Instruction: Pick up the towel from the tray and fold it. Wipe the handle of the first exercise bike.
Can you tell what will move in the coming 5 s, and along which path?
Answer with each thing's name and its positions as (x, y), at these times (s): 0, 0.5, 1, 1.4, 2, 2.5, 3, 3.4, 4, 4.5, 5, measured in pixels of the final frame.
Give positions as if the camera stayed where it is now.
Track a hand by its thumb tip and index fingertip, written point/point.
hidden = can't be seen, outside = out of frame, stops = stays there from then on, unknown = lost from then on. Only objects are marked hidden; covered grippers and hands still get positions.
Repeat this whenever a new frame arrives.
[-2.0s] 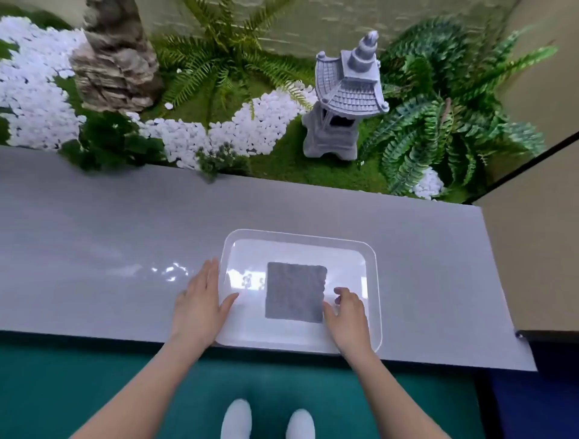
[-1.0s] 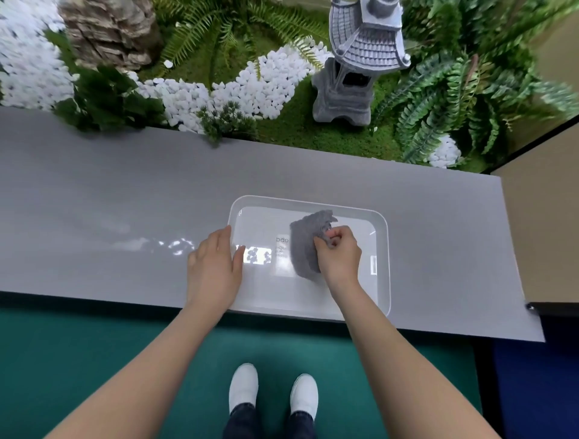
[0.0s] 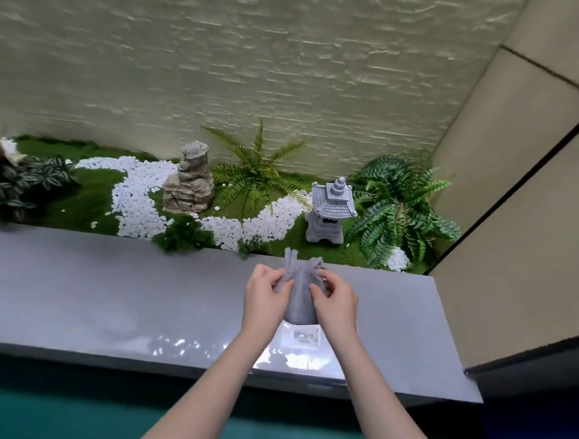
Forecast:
small gray towel: (301, 288) (310, 295) (253, 336) outside hidden hidden hidden hidden hidden hidden hidden
left hand: (291, 278)/(295, 279) (310, 315)/(306, 272) (249, 301)/(249, 297) outside/(105, 437) unknown
right hand: (313, 286)/(313, 272) (307, 291)/(315, 280) (260, 318)/(259, 311) (156, 431)/(151, 421) unknown

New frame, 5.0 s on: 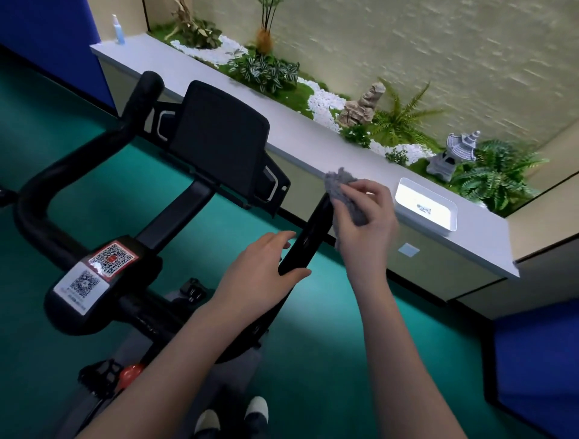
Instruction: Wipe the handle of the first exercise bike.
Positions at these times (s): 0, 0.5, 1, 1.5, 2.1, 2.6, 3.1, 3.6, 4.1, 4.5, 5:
small gray towel: (346, 199) (361, 228) (340, 249) (338, 234) (357, 247) (327, 179) (295, 221) (298, 245) (308, 254) (300, 297) (303, 296)
left hand: (311, 265)/(296, 227) (311, 267)/(298, 231) (311, 262)/(299, 227) (312, 254)/(298, 220) (314, 259)/(305, 227) (302, 256)/(296, 227) (286, 267)/(283, 243) (277, 283)/(276, 257) (281, 301)/(280, 259) (274, 314)/(277, 269) (276, 312)/(281, 272)
right hand: (336, 198)/(339, 185) (360, 215)/(366, 203) (342, 236)/(346, 226) (339, 220)/(335, 207) (349, 241)/(358, 225) (320, 183)/(313, 167) (305, 217)/(293, 215) (292, 253)/(286, 239) (304, 256)/(300, 239) (298, 290)/(302, 278) (303, 287)/(305, 283)

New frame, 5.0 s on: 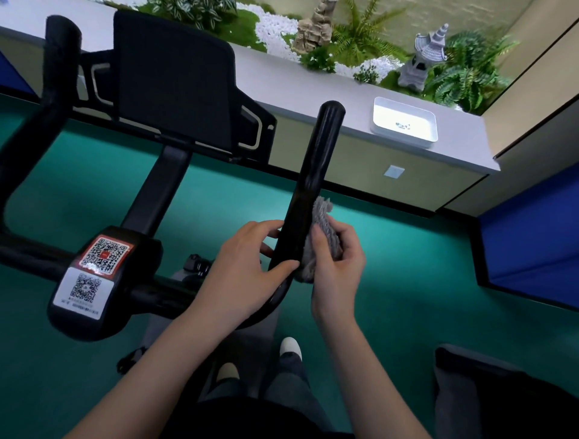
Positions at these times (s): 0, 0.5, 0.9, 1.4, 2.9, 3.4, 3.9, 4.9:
small gray towel: (319, 237) (319, 223) (308, 267) (321, 191) (295, 275) (308, 273) (307, 313) (305, 271)
left hand: (298, 260)/(292, 219) (296, 259)/(291, 217) (298, 258)/(293, 219) (300, 267)/(282, 226) (273, 313)/(256, 277) (262, 327)/(260, 285) (242, 324)/(254, 291) (238, 327)/(238, 291)
right hand: (317, 229)/(318, 223) (312, 214)/(314, 193) (296, 257)/(292, 233) (319, 194)/(307, 173) (290, 277)/(285, 266) (305, 268)/(306, 256) (309, 302)/(318, 293) (299, 270)/(295, 257)

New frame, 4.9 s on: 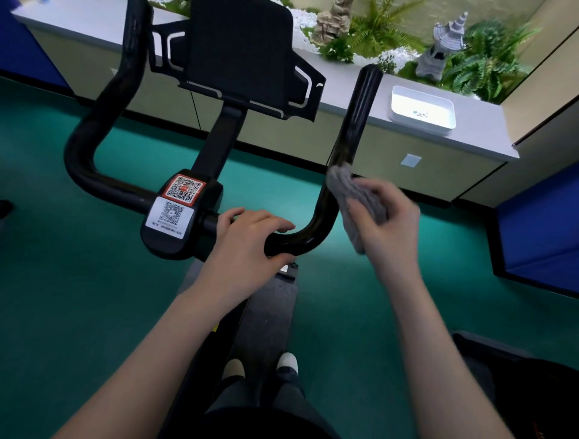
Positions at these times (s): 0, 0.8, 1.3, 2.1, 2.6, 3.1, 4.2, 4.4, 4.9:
small gray towel: (355, 201) (291, 215) (319, 241) (301, 256) (234, 241) (223, 256) (212, 251) (224, 286) (254, 274)
left hand: (293, 254)/(292, 225) (270, 251)/(266, 214) (267, 256)/(265, 223) (228, 251)/(227, 210) (193, 252)/(186, 199) (179, 255)/(181, 211) (173, 250)/(182, 211) (176, 245)/(183, 210) (177, 241)/(184, 207)
right hand: (348, 202)/(347, 188) (283, 221)/(276, 222) (316, 245)/(317, 230) (301, 255)/(312, 247) (230, 238)/(237, 227) (225, 257)/(227, 246) (205, 260)/(206, 251) (229, 284)/(232, 276) (262, 260)/(268, 250)

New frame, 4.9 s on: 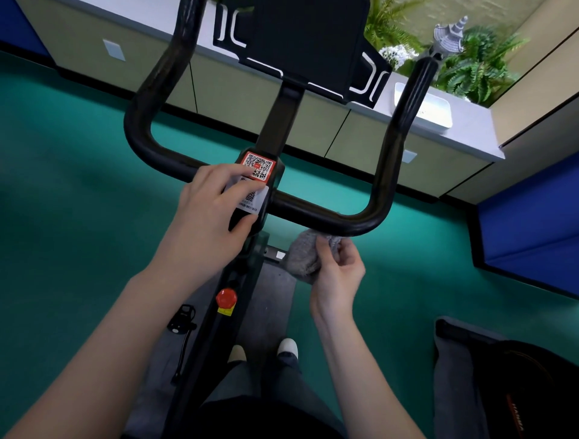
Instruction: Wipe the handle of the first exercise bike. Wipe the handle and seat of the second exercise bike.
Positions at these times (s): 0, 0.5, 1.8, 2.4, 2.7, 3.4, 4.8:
small gray towel: (309, 253) (268, 244) (314, 202) (316, 225) (376, 237) (509, 333) (523, 215)
left hand: (249, 218)/(258, 184) (249, 216)/(260, 183) (282, 218)/(268, 168) (277, 220)/(268, 167) (297, 219)/(292, 171) (456, 311)/(453, 263) (437, 210)/(422, 185)
right hand: (317, 240)/(323, 231) (269, 223)/(273, 210) (312, 190)/(306, 195) (307, 217)/(298, 204) (372, 220)/(375, 207) (505, 317)/(526, 313) (522, 208)/(524, 200)

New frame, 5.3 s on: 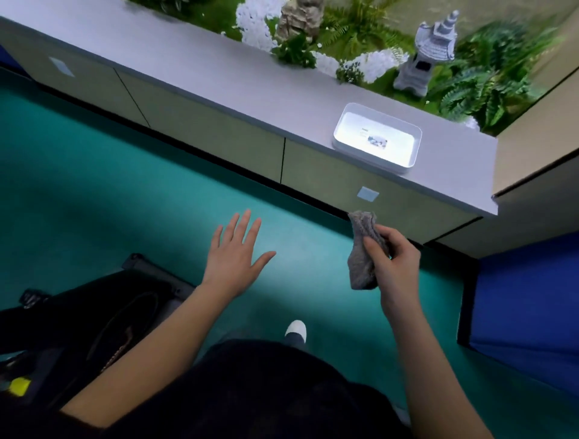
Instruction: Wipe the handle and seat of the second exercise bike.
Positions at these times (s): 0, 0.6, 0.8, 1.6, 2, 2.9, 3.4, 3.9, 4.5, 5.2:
small gray towel: (364, 251) (295, 109) (267, 67) outside outside outside outside outside outside outside
left hand: (271, 250)/(254, 217) (238, 126)/(214, 111) (211, 88)/(185, 76) (117, 14)/(83, 19) (19, 4)/outside outside outside outside outside outside
right hand: (365, 240)/(366, 227) (294, 103)/(291, 92) (264, 63)/(259, 48) outside outside outside outside outside outside outside

